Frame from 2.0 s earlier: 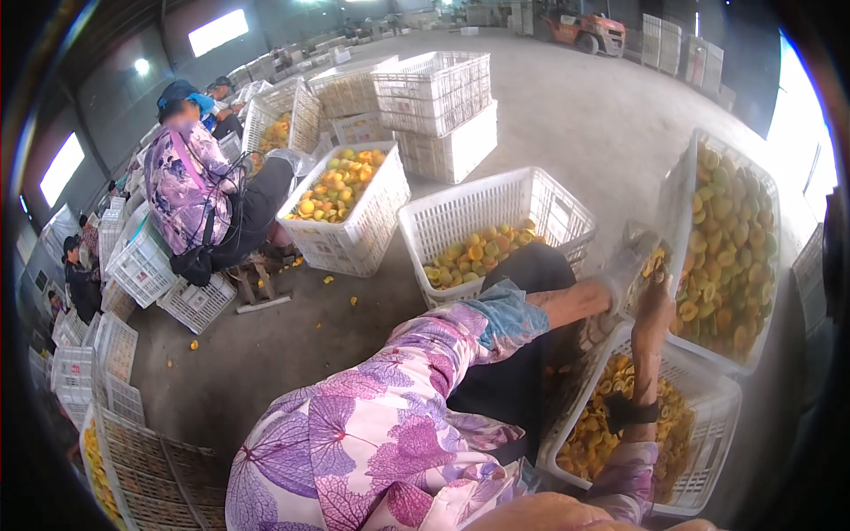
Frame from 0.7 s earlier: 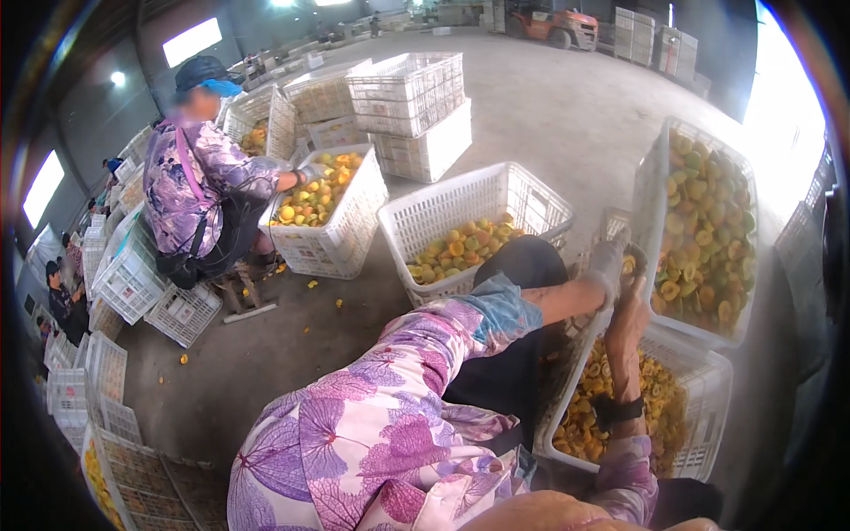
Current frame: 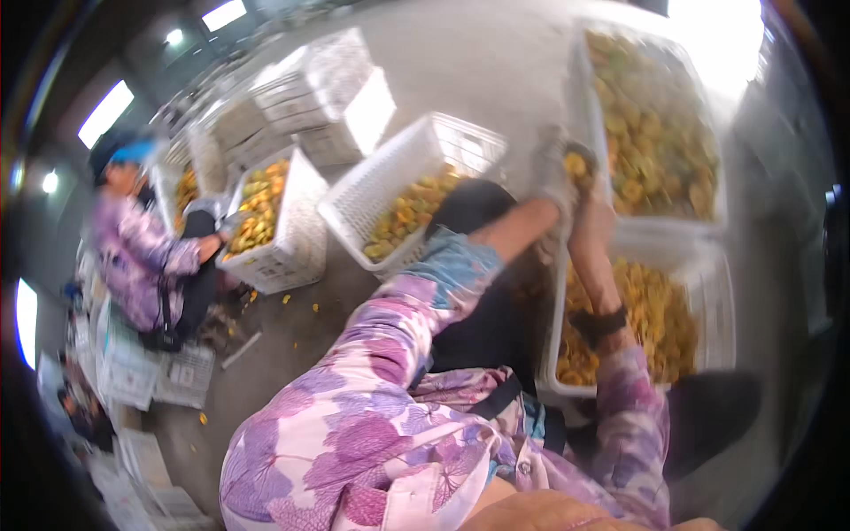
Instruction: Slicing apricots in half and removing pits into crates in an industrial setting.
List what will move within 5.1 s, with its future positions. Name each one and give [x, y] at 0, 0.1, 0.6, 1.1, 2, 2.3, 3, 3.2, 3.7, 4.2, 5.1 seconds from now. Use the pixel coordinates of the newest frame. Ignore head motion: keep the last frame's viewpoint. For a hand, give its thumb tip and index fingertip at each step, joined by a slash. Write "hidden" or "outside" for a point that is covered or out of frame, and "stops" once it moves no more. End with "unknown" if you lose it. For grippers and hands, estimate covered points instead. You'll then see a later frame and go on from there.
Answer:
small pitting knife: hidden hidden [586, 208] [605, 229] hidden hidden [596, 156] [591, 161] [596, 166] [604, 177] [588, 208]
apricot half: [575, 165] [587, 167] [577, 182] [607, 194] hidden hidden hidden hidden hidden hidden hidden
apricot half: hidden hidden hidden hidden hidden hidden [563, 133] [572, 139] [585, 152] [593, 165] [585, 189]
left hand: [554, 131]/[574, 142] [561, 133]/[575, 144] [591, 142]/[598, 180] [608, 149]/[618, 182] [556, 162]/[552, 165] [572, 160]/[579, 171] [556, 117]/[572, 120] [570, 122]/[581, 122] [578, 128]/[592, 136] [587, 139]/[599, 154] [588, 139]/[594, 174]
right hand: [578, 200]/[589, 177] [589, 193]/[591, 190] [580, 223]/[584, 210] [599, 240]/[598, 223] [648, 207]/[650, 202] [650, 191]/[654, 183] [598, 176]/[605, 158] [594, 178]/[600, 164] [584, 176]/[593, 167] [604, 190]/[609, 179] [583, 223]/[586, 223]

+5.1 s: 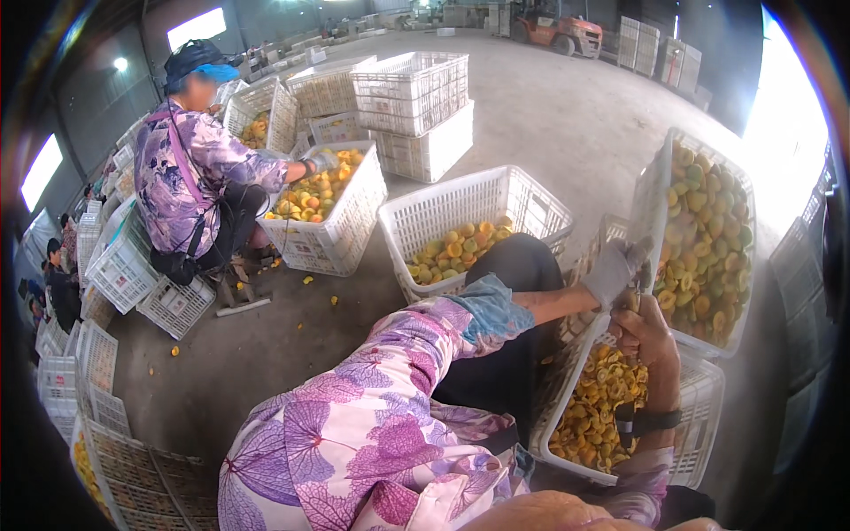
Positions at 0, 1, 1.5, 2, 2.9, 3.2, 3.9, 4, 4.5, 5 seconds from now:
small pitting knife: [631, 300] hidden hidden [637, 246] hidden hidden hidden hidden hidden hidden
apricot half: hidden hidden hidden [622, 235] [626, 237] [619, 244] [613, 253] [616, 257] hidden hidden
left hand: [652, 240]/[644, 272] [588, 167]/[562, 149] [628, 241]/[620, 242] [606, 224]/[622, 222] [616, 217]/[624, 225] [615, 218]/[621, 229] [607, 221]/[616, 251] [612, 224]/[620, 251] [639, 238]/[641, 266] [581, 183]/[562, 170]
right hand: [622, 311]/[625, 312] [696, 307]/[701, 293] [671, 293]/[674, 295] [625, 259]/[642, 234] [621, 263]/[623, 257] [612, 267]/[613, 267] [606, 279]/[606, 284] [610, 282]/[612, 283] [628, 308]/[630, 298] [701, 324]/[703, 322]

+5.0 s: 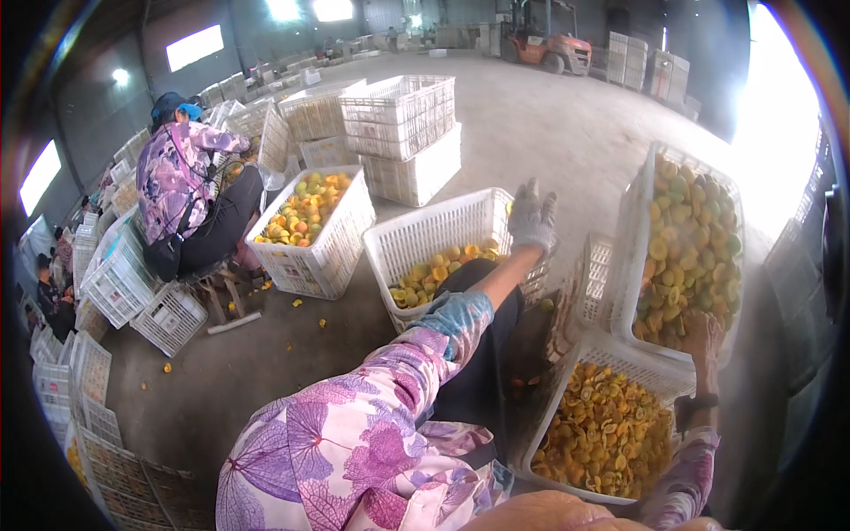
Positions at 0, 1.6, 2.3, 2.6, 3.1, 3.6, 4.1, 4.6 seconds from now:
small pitting knife: hidden [622, 283] [613, 273] [611, 279] [596, 304] [590, 326] hidden hidden
apricot half: hidden [597, 257] [614, 260] [607, 265] [599, 278] [596, 294] hidden hidden
left hand: [555, 199]/[536, 189] [588, 234]/[606, 251] [611, 230]/[625, 247] [605, 235]/[618, 251] [609, 241]/[613, 271] [603, 250]/[610, 280] [567, 214]/[551, 201] [586, 264]/[593, 274]
right hand: [690, 332]/[692, 330] [620, 292]/[625, 280] [612, 290]/[620, 285] [603, 289]/[612, 286] [589, 314]/[592, 314] [575, 345]/[577, 330] [674, 328]/[678, 321] [678, 320]/[682, 315]

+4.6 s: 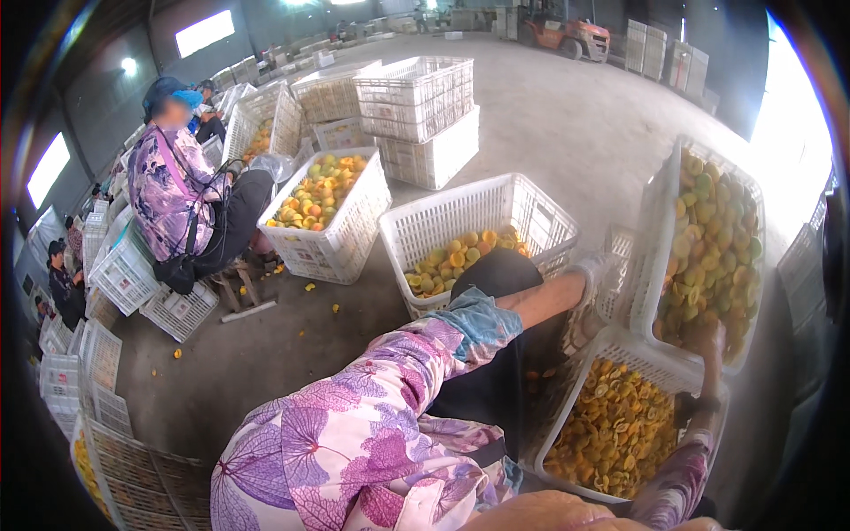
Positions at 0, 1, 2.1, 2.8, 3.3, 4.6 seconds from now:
small pitting knife: hidden [633, 275] [611, 292] [635, 318] hidden hidden
apricot half: hidden [634, 262] [616, 273] hidden hidden hidden
left hand: [615, 261]/[621, 271] [636, 245]/[642, 247] [623, 245]/[622, 269] [646, 259]/[651, 283] [582, 202]/[570, 178] [633, 276]/[631, 289]
right hand: [700, 325]/[704, 320] [628, 285]/[635, 284] [601, 307]/[602, 304] [631, 332]/[629, 308] [689, 332]/[690, 325] [712, 303]/[711, 307]

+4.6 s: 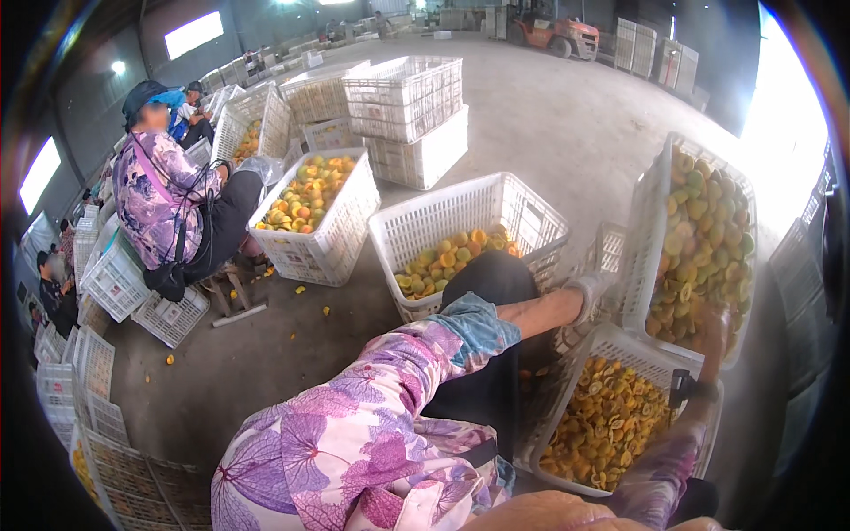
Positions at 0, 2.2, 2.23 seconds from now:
left hand: [619, 272]/[618, 285] [619, 246]/[614, 279] [619, 245]/[613, 280]
right hand: [701, 296]/[699, 300] [583, 321]/[585, 329] [583, 319]/[586, 326]

